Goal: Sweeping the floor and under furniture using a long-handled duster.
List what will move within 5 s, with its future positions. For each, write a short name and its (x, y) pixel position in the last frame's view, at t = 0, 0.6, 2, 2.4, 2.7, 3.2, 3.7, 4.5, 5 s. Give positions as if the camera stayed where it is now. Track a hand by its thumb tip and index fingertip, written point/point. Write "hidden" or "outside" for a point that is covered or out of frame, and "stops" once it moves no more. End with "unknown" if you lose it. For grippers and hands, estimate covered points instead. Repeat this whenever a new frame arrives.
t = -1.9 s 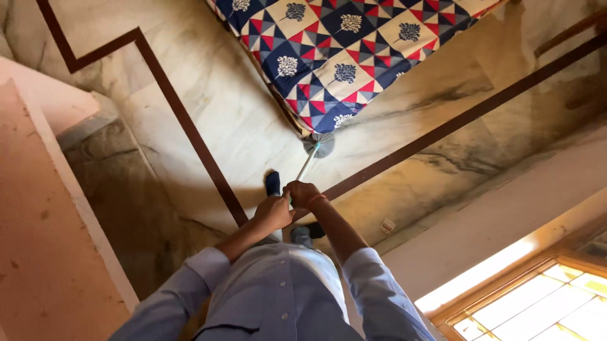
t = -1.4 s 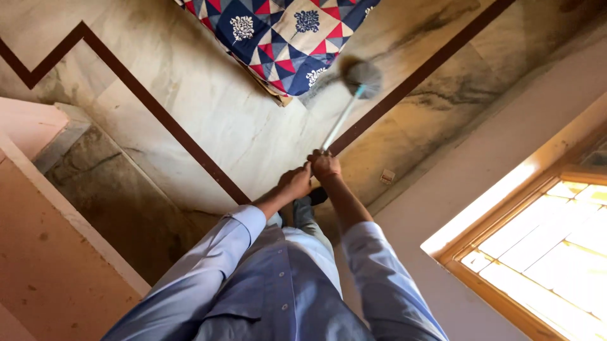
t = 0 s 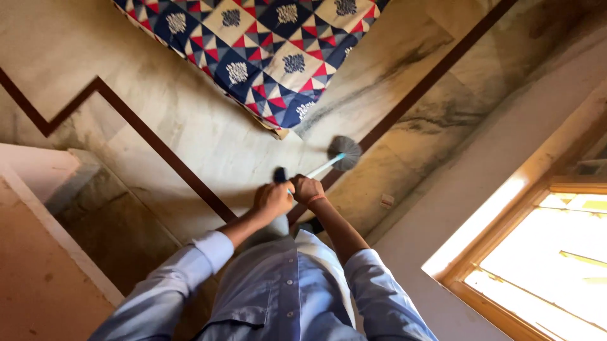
long-handled duster with round gray head: (325, 166) (340, 134) (291, 129) (359, 104) (386, 128) (340, 137) (353, 120) (367, 184) (365, 196)
left hand: (287, 192)/(290, 189) (311, 181)/(311, 182) (301, 163)/(297, 157) (323, 161)/(325, 158) (340, 166)/(339, 162) (327, 172)/(325, 169) (322, 154)/(321, 153) (325, 179)/(328, 181) (328, 195)/(332, 197)
right hand: (292, 187)/(292, 182) (308, 173)/(306, 166) (294, 158)/(287, 154) (327, 149)/(324, 141) (352, 154)/(347, 146) (324, 171)/(330, 169) (323, 142)/(324, 138) (333, 187)/(347, 176) (329, 209)/(350, 193)

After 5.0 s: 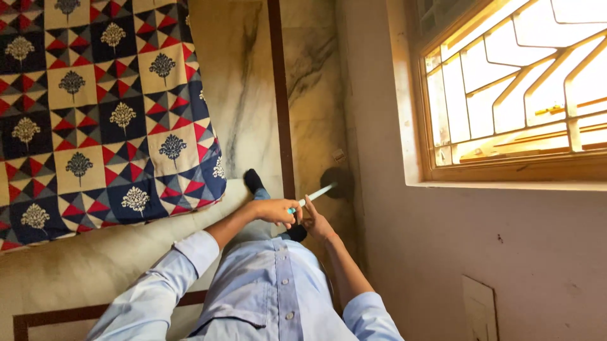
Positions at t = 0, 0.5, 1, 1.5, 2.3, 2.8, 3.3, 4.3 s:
long-handled duster with round gray head: (319, 193) (301, 136) (287, 113) (291, 114) (253, 111) (300, 86) (221, 119) (273, 76)
left hand: (294, 225)/(299, 222) (275, 160)/(278, 159) (256, 130)/(261, 134) (260, 148)/(269, 143) (283, 150)/(284, 150) (298, 136)/(303, 129) (267, 170)/(259, 156) (274, 135)/(272, 123)
right hand: (306, 227)/(307, 200) (285, 167)/(288, 143) (270, 136)/(270, 128) (270, 153)/(271, 141) (268, 146)/(264, 143) (297, 127)/(291, 118) (257, 164)/(240, 158) (275, 136)/(265, 119)

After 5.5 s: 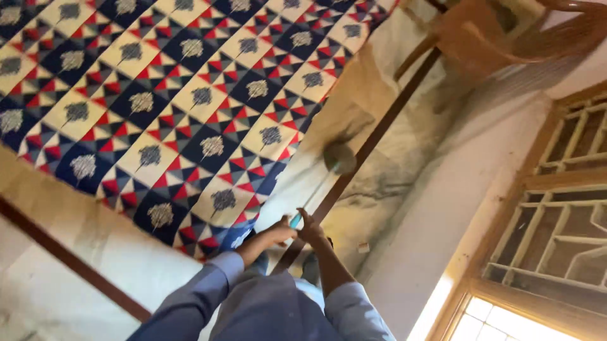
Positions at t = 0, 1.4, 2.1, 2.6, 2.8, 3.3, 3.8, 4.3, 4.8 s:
long-handled duster with round gray head: (320, 187) (358, 181) (352, 229) (335, 258) (333, 270) (376, 234) (380, 217) (336, 185) (360, 163)
left hand: (296, 237)/(290, 220) (351, 230)/(341, 221) (310, 236)/(320, 225) (283, 245)/(301, 240) (315, 255)/(319, 260) (357, 253)/(363, 242) (347, 209)/(357, 202) (306, 188)/(308, 187) (313, 187)/(328, 181)
right hand: (292, 230)/(297, 210) (334, 221)/(335, 208) (342, 248)/(363, 232) (313, 258)/(320, 247) (311, 259)/(321, 257) (352, 237)/(357, 230) (355, 216)/(358, 209) (317, 193)/(315, 189) (330, 183)/(332, 174)

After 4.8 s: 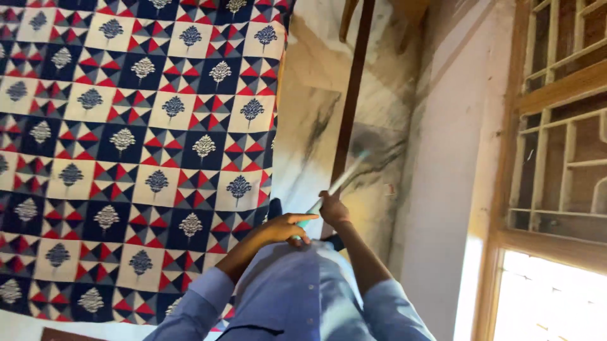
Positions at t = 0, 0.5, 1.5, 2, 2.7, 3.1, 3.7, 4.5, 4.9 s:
long-handled duster with round gray head: (341, 178) (357, 204) (359, 207) (374, 162) (366, 196) (374, 160) (391, 180) (382, 143) (357, 83)
left hand: (303, 236)/(317, 218) (325, 220)/(332, 220) (326, 198)/(334, 195) (347, 226)/(358, 213) (339, 220)/(343, 218) (350, 218)/(360, 213) (356, 206)/(357, 206) (358, 155)/(359, 157) (323, 133)/(326, 134)
right hand: (323, 204)/(321, 194) (327, 213)/(339, 201) (329, 203)/(334, 197) (353, 190)/(354, 183) (347, 203)/(343, 198) (356, 188)/(356, 178) (359, 202)/(373, 178) (354, 158)/(358, 147) (329, 116)/(335, 113)

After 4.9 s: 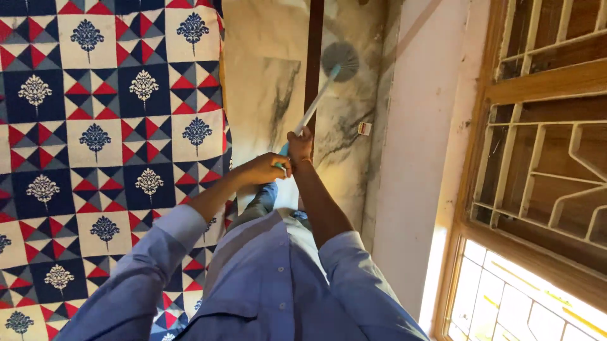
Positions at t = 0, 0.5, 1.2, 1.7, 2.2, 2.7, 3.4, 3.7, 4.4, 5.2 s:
long-handled duster with round gray head: (317, 99) (310, 158) (308, 115) (339, 145) (360, 119) (343, 134) (357, 109) (347, 93) (349, 106) (325, 90)
left hand: (286, 177)/(289, 177) (286, 178)/(284, 181) (270, 180)/(272, 177) (312, 176)/(320, 165) (349, 183)/(350, 158) (353, 144)/(348, 147) (372, 140)/(375, 138) (364, 127)/(359, 130) (363, 147)/(350, 142) (345, 137)/(342, 134)
right hand: (290, 132)/(296, 126) (290, 160)/(281, 168) (281, 145)/(280, 150) (314, 147)/(308, 154) (337, 136)/(340, 134) (378, 179)/(377, 160) (391, 162)/(397, 162) (378, 152)/(385, 149) (366, 169)/(372, 170) (354, 146)/(354, 149)

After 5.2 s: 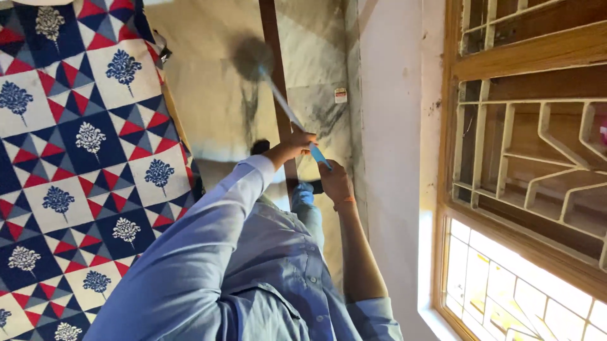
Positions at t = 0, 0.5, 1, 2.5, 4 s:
long-handled duster with round gray head: (282, 102) (261, 84) (281, 105) (260, 94) (308, 89)
left hand: (315, 143)/(313, 139) (301, 127)/(299, 125) (307, 156)/(302, 157) (305, 134)/(298, 138) (317, 143)/(315, 140)
right hand: (320, 163)/(321, 163) (304, 161)/(305, 152) (303, 184)/(301, 168) (307, 167)/(305, 157) (308, 160)/(311, 152)

